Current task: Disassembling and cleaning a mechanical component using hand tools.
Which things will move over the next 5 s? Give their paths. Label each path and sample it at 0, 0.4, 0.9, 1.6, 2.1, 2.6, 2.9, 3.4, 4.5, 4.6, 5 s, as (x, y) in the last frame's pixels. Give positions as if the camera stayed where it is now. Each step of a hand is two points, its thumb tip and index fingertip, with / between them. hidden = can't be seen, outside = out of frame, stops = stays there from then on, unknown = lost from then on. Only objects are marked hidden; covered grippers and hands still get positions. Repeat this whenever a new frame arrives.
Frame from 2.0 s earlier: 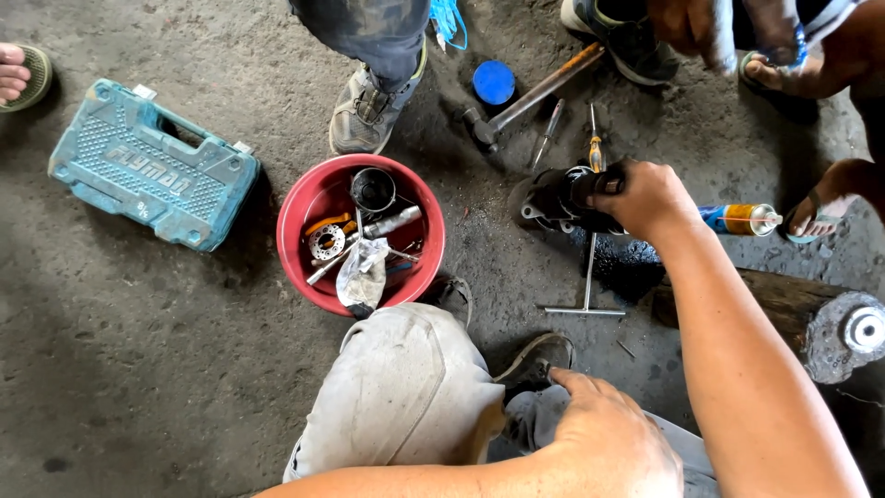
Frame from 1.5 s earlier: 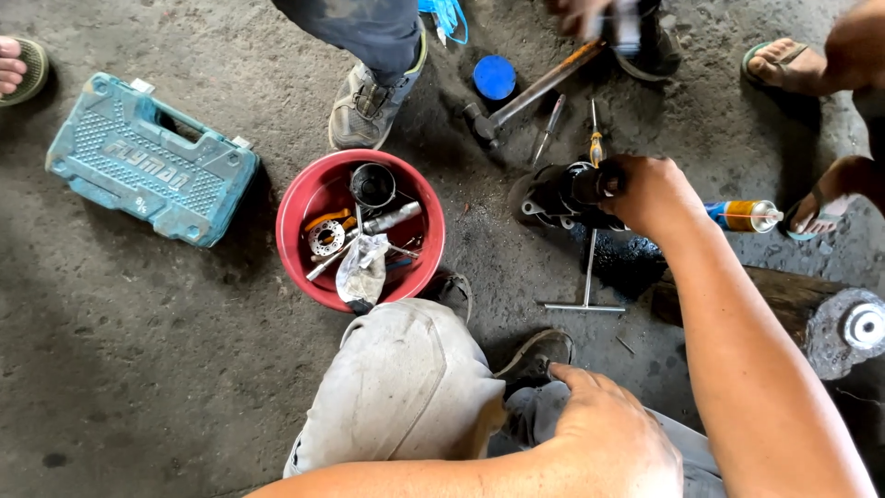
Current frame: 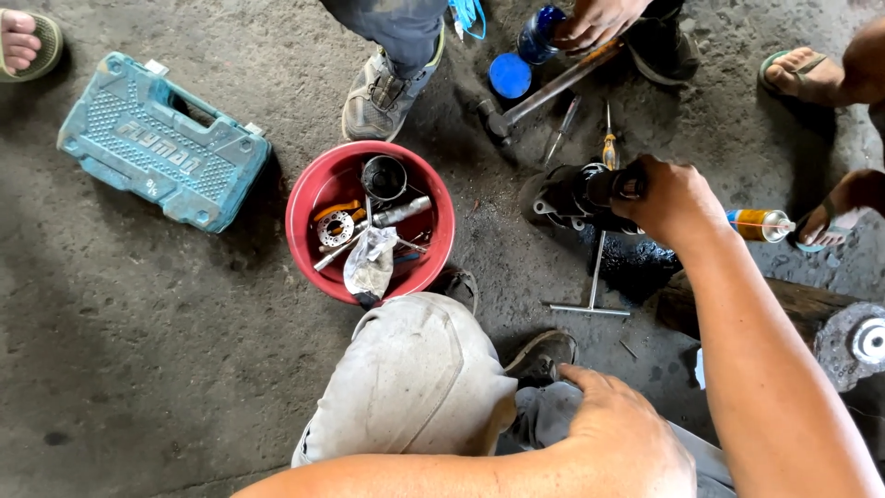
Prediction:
cylindrical metal motor armature: (615, 187) (613, 189) (608, 186) (611, 184) (603, 179) (607, 185) (612, 182) (614, 181) (709, 230) (735, 256) (801, 379)
left hand: (664, 479)/(640, 442) (666, 477)/(642, 443) (662, 480)/(639, 440) (659, 478)/(637, 442) (590, 406)/(575, 380) (564, 234)/(574, 215) (577, 235)/(577, 220) (571, 226)/(575, 206) (566, 224)/(555, 237) (553, 235)/(546, 242) (592, 209)/(587, 183)
right hand: (623, 208)/(639, 185) (639, 211)/(619, 172) (599, 194)/(629, 191) (629, 206)/(623, 175) (617, 199)/(621, 174) (611, 195)/(622, 179) (614, 197)/(626, 185) (622, 203)/(635, 181) (733, 260)/(744, 210) (772, 285)/(772, 237) (873, 415)/(828, 340)

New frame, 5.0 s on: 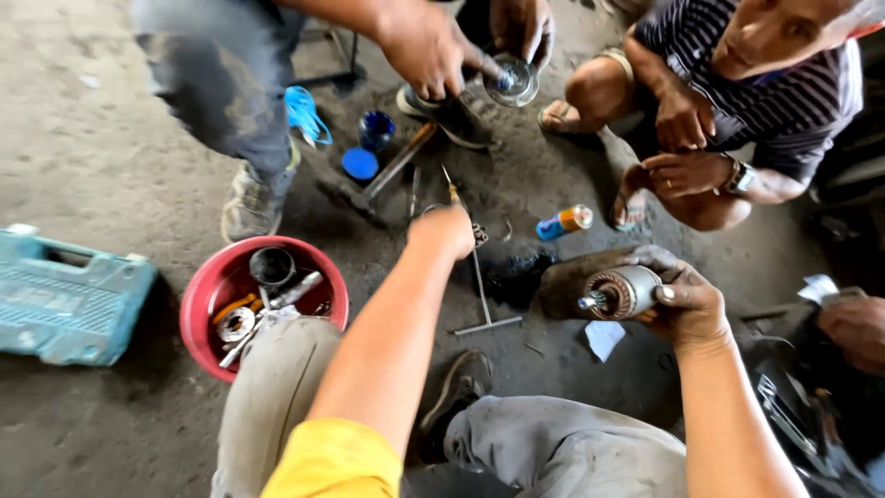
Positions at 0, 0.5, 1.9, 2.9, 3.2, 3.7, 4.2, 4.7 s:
cylindrical metal motor armature: (622, 292) (564, 298) (560, 288) (523, 303) (529, 302) (549, 297) stops
left hand: (459, 235)/(451, 218) (414, 206)/(380, 198) (424, 197)/(395, 180) (429, 199)/(400, 180) (428, 197)/(406, 181) (420, 206)/(393, 200) (413, 211)/(389, 212) (415, 211)/(390, 207)
right hand: (666, 295)/(625, 258) (558, 314)/(562, 294) (583, 266)/(543, 274) (523, 315)/(525, 296) (527, 314)/(536, 290) (548, 307)/(557, 289) stops

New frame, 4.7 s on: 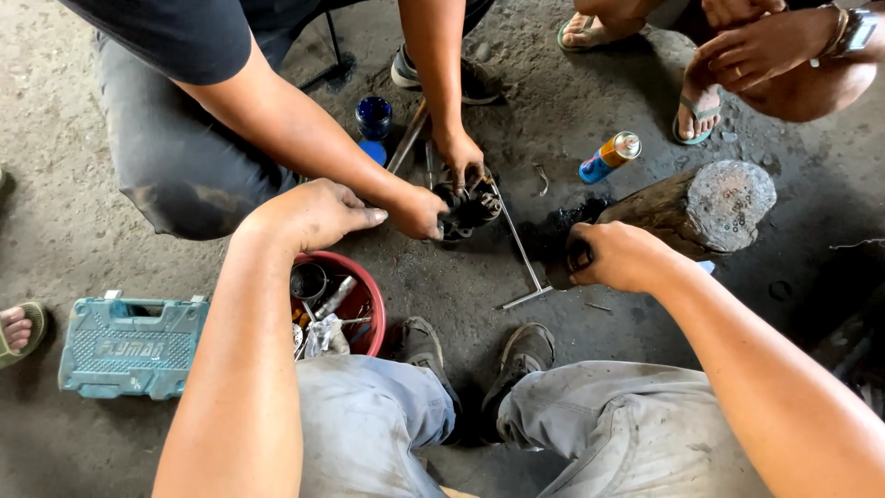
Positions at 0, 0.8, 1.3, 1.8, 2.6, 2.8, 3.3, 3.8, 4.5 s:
left hand: (380, 221)/(364, 218) (383, 223)/(365, 229) (386, 248)/(354, 266) (384, 245)/(352, 263) (383, 235)/(354, 249) (385, 237)/(357, 249) (385, 237)/(363, 245) (383, 235)/(363, 238) (385, 234)/(367, 235)

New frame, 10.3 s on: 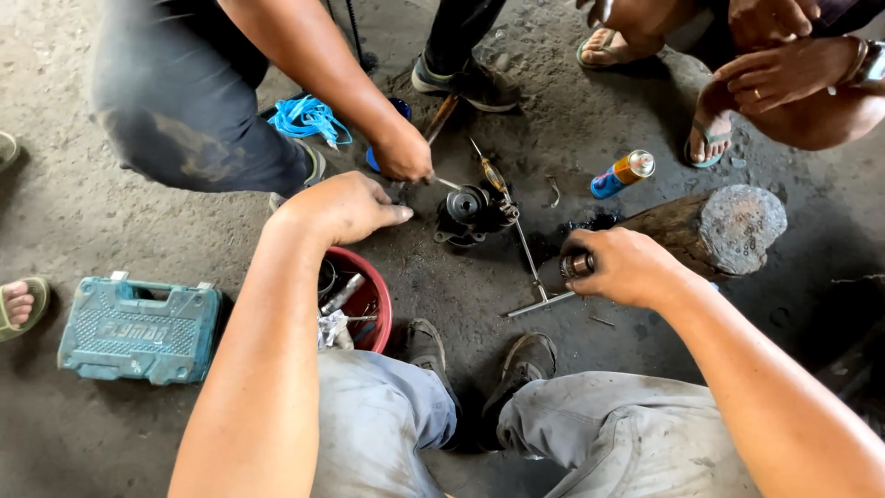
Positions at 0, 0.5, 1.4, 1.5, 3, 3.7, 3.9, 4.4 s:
cylindrical metal motor armature: (570, 268) (521, 224) (486, 189) (487, 188) (471, 195) (481, 194) stops
left hand: (408, 217)/(390, 214) (414, 216)/(389, 215) (342, 218)/(363, 222) (341, 220)/(362, 224) (350, 209)/(371, 219) (395, 210)/(373, 218) (395, 210)/(372, 214) (393, 204)/(371, 205)
right hand: (573, 288)/(574, 262) (521, 243)/(529, 213) (483, 200)/(489, 179) (485, 202)/(489, 181) (473, 202)/(488, 191) (481, 204)/(492, 180) (481, 198)/(497, 187) (479, 183)/(498, 183)

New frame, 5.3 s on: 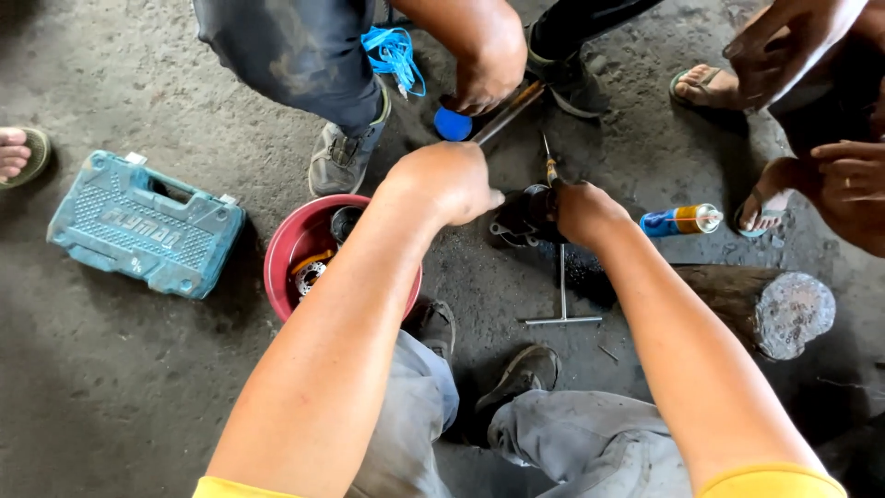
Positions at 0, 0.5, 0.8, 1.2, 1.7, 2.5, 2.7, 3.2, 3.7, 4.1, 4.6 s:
left hand: (494, 196)/(462, 189) (489, 201)/(460, 197) (490, 198)/(463, 192) (484, 198)/(465, 194) (481, 203)/(460, 199) (485, 202)/(463, 199) (484, 202)/(464, 201) (487, 205)/(461, 198) (509, 203)/(472, 193) (533, 194)/(517, 157) (312, 418)/(292, 403)
right hand: (560, 211)/(561, 206) (554, 204)/(568, 206) (542, 226)/(550, 176) (553, 204)/(557, 206) (553, 236)/(575, 189) (537, 216)/(566, 185) (534, 221)/(546, 197) (534, 225)/(561, 212) (633, 284)/(654, 250) (686, 393)/(694, 363) (706, 359)/(711, 333)

